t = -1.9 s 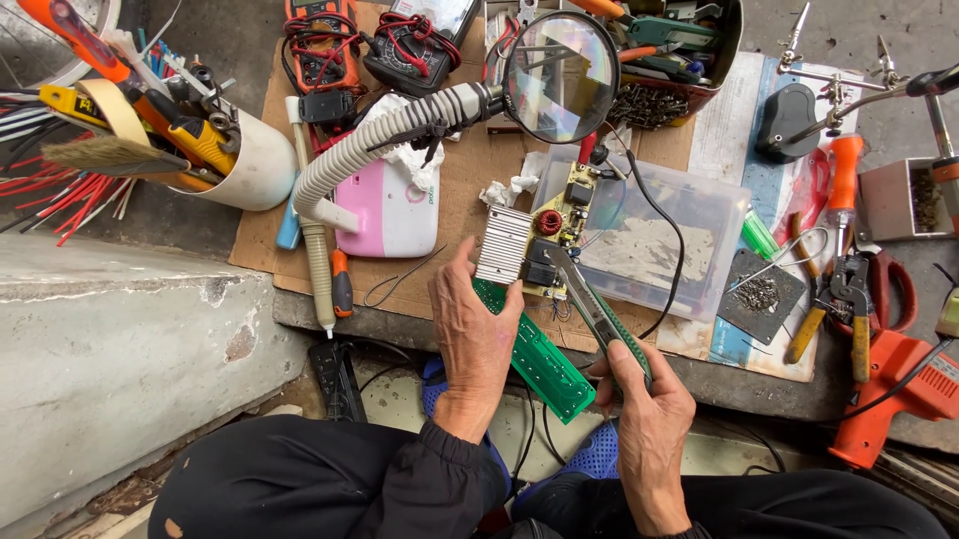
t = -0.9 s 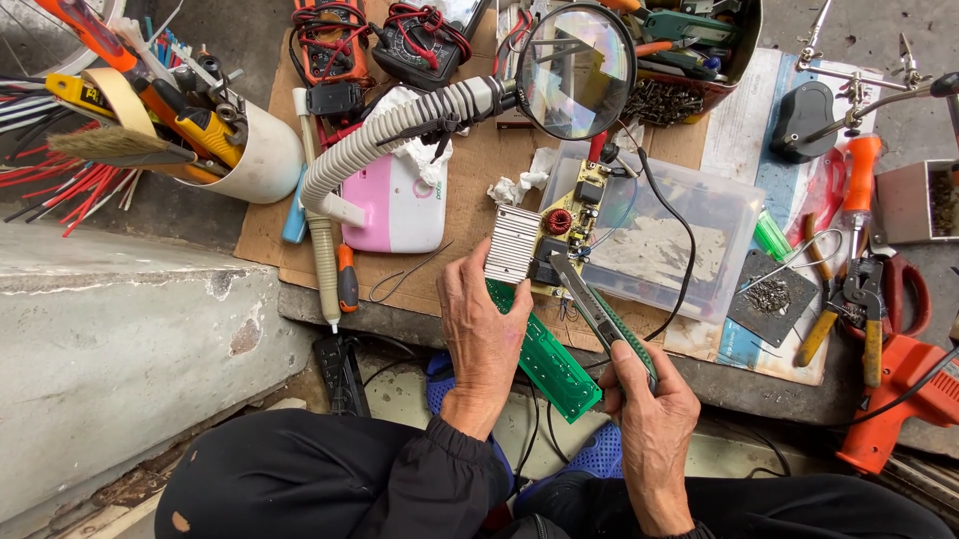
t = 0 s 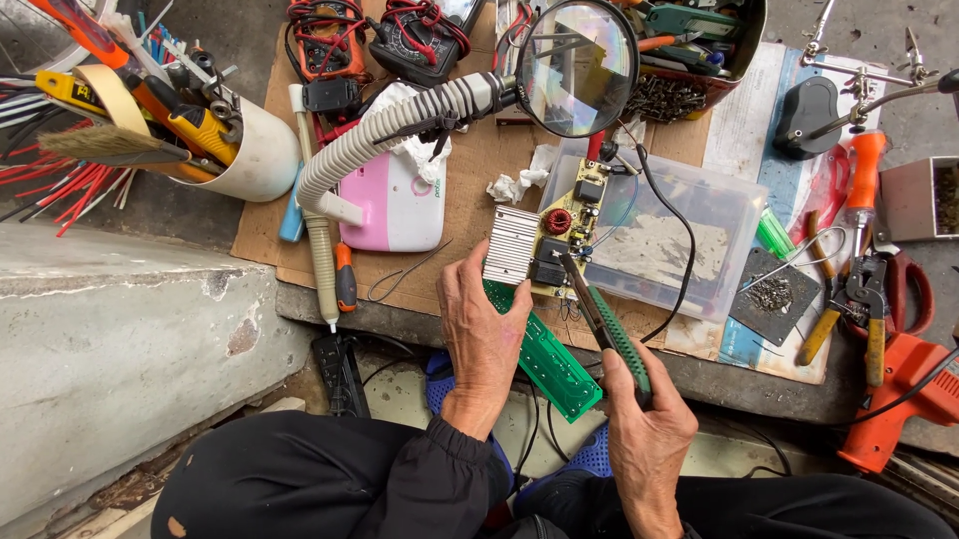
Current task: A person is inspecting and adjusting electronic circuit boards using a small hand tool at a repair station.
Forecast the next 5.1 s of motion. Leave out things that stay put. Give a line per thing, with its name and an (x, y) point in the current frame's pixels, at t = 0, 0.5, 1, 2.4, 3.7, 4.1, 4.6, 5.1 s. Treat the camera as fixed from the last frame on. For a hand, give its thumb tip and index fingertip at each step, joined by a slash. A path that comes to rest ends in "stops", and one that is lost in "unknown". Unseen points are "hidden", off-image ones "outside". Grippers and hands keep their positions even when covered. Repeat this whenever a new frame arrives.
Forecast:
green utility knife: (605, 325) (581, 337) (591, 337) (614, 330) (691, 397) (683, 389) (616, 350) (598, 347)
circuit board with metal heatsink: (553, 228) (556, 231) (555, 230) (552, 225) (604, 262) stops
left hand: (523, 285)/(486, 245) (526, 285)/(487, 247) (525, 286)/(486, 248) (521, 276)/(480, 241) (595, 339)/(604, 332) (585, 356)/(599, 349) (558, 345)/(578, 317) (565, 346)/(584, 316)
right hand: (613, 361)/(620, 339) (579, 371)/(602, 334) (585, 368)/(609, 334) (634, 359)/(618, 378) (712, 431)/(697, 421) (686, 421)/(678, 414) (626, 390)/(614, 367) (612, 386)/(598, 378)

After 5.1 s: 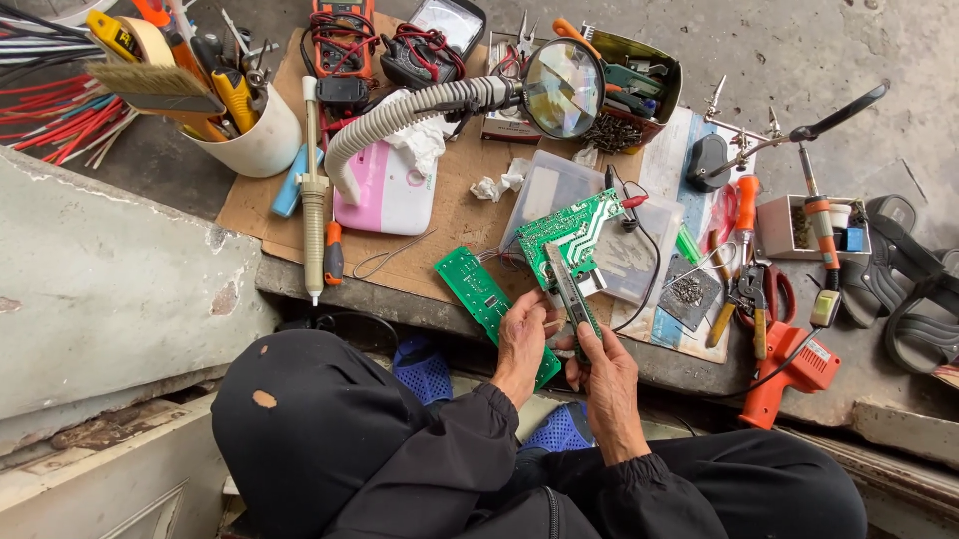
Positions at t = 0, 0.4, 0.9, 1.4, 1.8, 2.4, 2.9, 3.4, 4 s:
right hand: (584, 329)/(570, 327) (584, 329)/(576, 328) (584, 327)/(577, 326) (583, 328)/(583, 323) (587, 336)/(584, 327) (570, 338)/(574, 322) (562, 335)/(564, 329) (553, 342)/(559, 335) (544, 350)/(553, 343)

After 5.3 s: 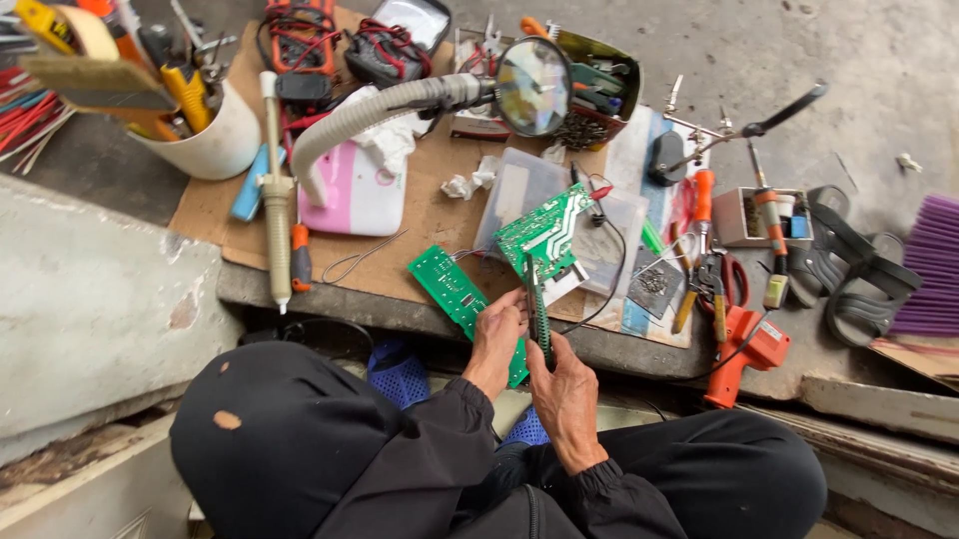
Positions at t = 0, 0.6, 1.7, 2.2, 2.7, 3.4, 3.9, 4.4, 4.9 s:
green utility knife: (536, 310) (701, 341) (753, 352) (714, 345) (640, 307) (571, 279) (579, 270) (597, 276) (584, 275)
circuit board with metal heatsink: (544, 241) (551, 242) (551, 242) (551, 242) (546, 243) (514, 232) stops
left hand: (517, 308)/(534, 288) (534, 338)/(533, 323) (538, 344)/(536, 338) (540, 325)/(537, 321) (551, 307)/(549, 300) (496, 287)/(489, 279) (498, 282)/(481, 272) (501, 276)/(488, 265) (503, 289)/(489, 274)
right hand: (530, 350)/(535, 337) (677, 372)/(663, 377) (749, 386)/(714, 361) (706, 383)/(685, 371) (639, 344)/(624, 347) (576, 310)/(566, 300) (589, 298)/(580, 289) (606, 306)/(592, 312) (597, 307)/(582, 300)

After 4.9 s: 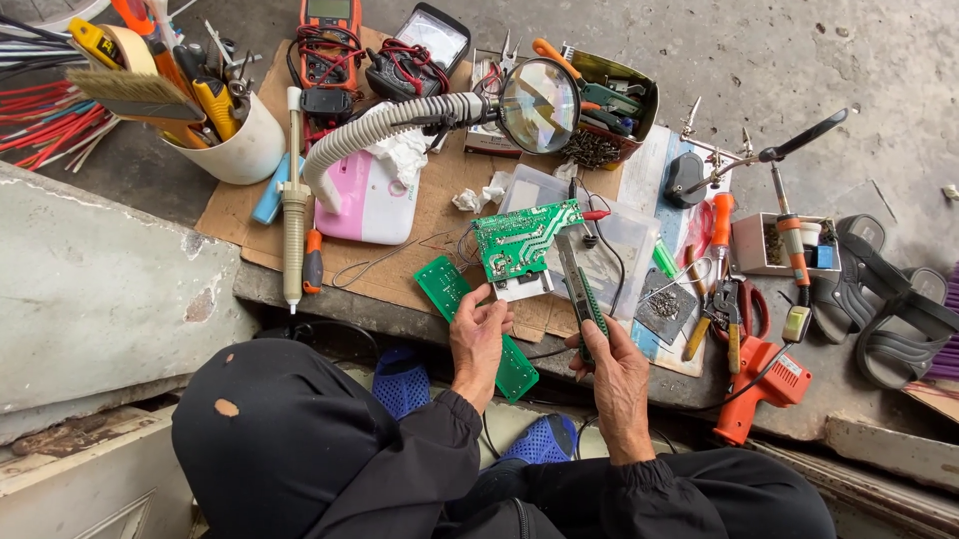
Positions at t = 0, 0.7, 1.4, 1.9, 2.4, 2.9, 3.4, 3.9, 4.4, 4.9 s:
green utility knife: (578, 292) (591, 294) (590, 294) (575, 310) (575, 313) (582, 314) (673, 303) (842, 300) (807, 287) (729, 259)
circuit board with metal heatsink: (523, 244) (525, 246) (523, 246) (522, 245) (523, 244) (523, 243) (521, 244) (523, 240) (538, 219) (524, 210)
left hand: (500, 302)/(490, 286) (502, 304)/(490, 288) (501, 304)/(489, 288) (501, 302)/(488, 286) (501, 301)/(490, 285) (504, 300)/(489, 283) (501, 295)/(492, 292) (503, 293)/(495, 286) (514, 271)/(510, 260) (490, 246)/(486, 237)
right hand: (589, 325)/(576, 317) (596, 324)/(584, 333) (596, 327)/(582, 329) (583, 344)/(573, 328) (582, 347)/(570, 336) (588, 348)/(575, 335) (679, 348)/(665, 328) (843, 344)/(815, 323) (803, 335)/(804, 310) (733, 300)/(730, 274)

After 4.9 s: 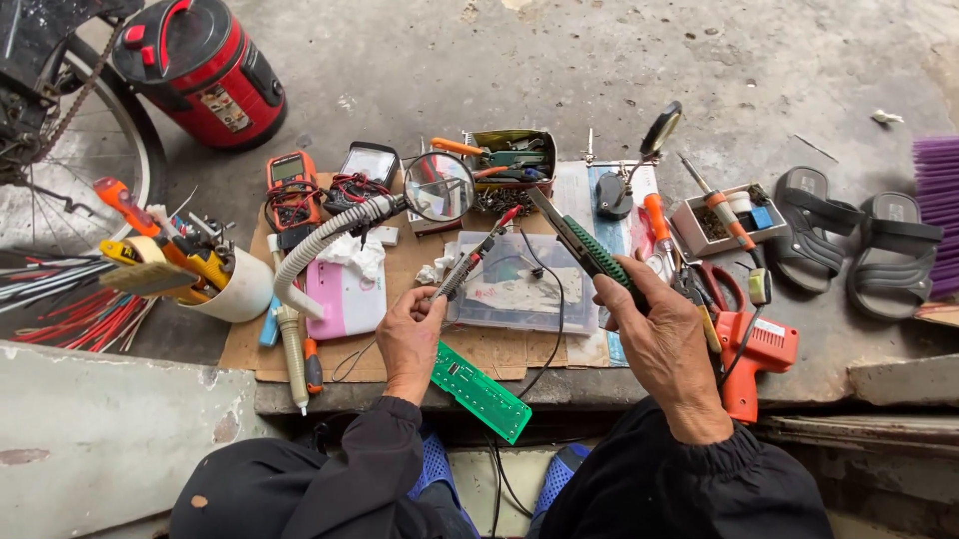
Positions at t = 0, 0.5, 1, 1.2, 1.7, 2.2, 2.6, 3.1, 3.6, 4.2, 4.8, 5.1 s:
green utility knife: (587, 247) (593, 250) (596, 255) (595, 254) (593, 256) (585, 259) (581, 262) (580, 265) (578, 265) (577, 269) (577, 264) (605, 269)
left hand: (442, 303)/(437, 296) (455, 281)/(452, 281) (447, 301)/(447, 305) (445, 301)/(444, 304) (452, 305)/(445, 305) (453, 306)/(445, 302) (452, 311)/(447, 305) (455, 313)/(450, 307) (454, 313)/(449, 307) (456, 312)/(450, 306) (439, 307)/(433, 302) (430, 301)/(426, 291)
right hand: (599, 278)/(599, 259) (608, 282)/(615, 256) (611, 284)/(612, 264) (608, 283)/(607, 271) (606, 282)/(613, 268) (601, 282)/(601, 273) (596, 286)/(595, 276) (595, 287)/(596, 277) (593, 288)/(597, 278) (592, 291)/(596, 280) (592, 286)/(599, 269) (620, 295)/(623, 279)

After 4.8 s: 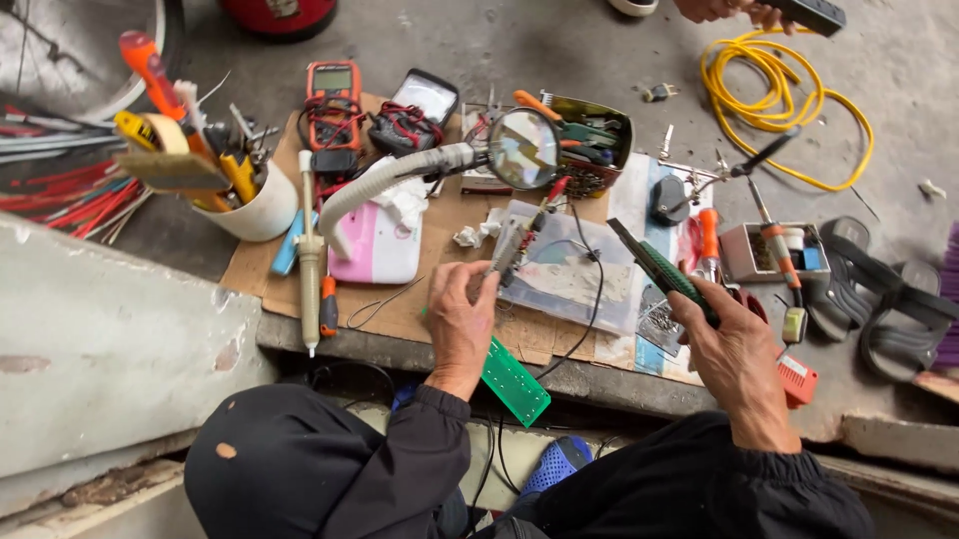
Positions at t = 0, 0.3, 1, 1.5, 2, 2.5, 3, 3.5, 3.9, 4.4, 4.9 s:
green utility knife: (659, 269) (688, 281) (720, 299) (710, 299) (700, 292) (701, 298) (693, 303) (685, 301) (648, 298) (638, 301) (606, 322)
circuit board with metal heatsink: (518, 243) (512, 247) (498, 244) (539, 248) (532, 245) (519, 242) (513, 247) stops
left hand: (493, 277)/(487, 271) (482, 269)/(478, 257) (452, 257)/(458, 233) (511, 283)/(516, 262) (513, 277)/(519, 254) (504, 304)/(516, 294) (526, 322)/(527, 316) (531, 366)/(534, 407) (519, 362)/(521, 357) unknown
right hand: (676, 297)/(677, 279) (701, 312)/(700, 295) (734, 328)/(735, 311) (724, 330)/(725, 313) (716, 322)/(706, 299) (715, 325)/(705, 306) (709, 327)/(701, 312) (704, 326)/(698, 314) (668, 318)/(674, 300) (660, 322)/(664, 298) (621, 356)/(616, 331)

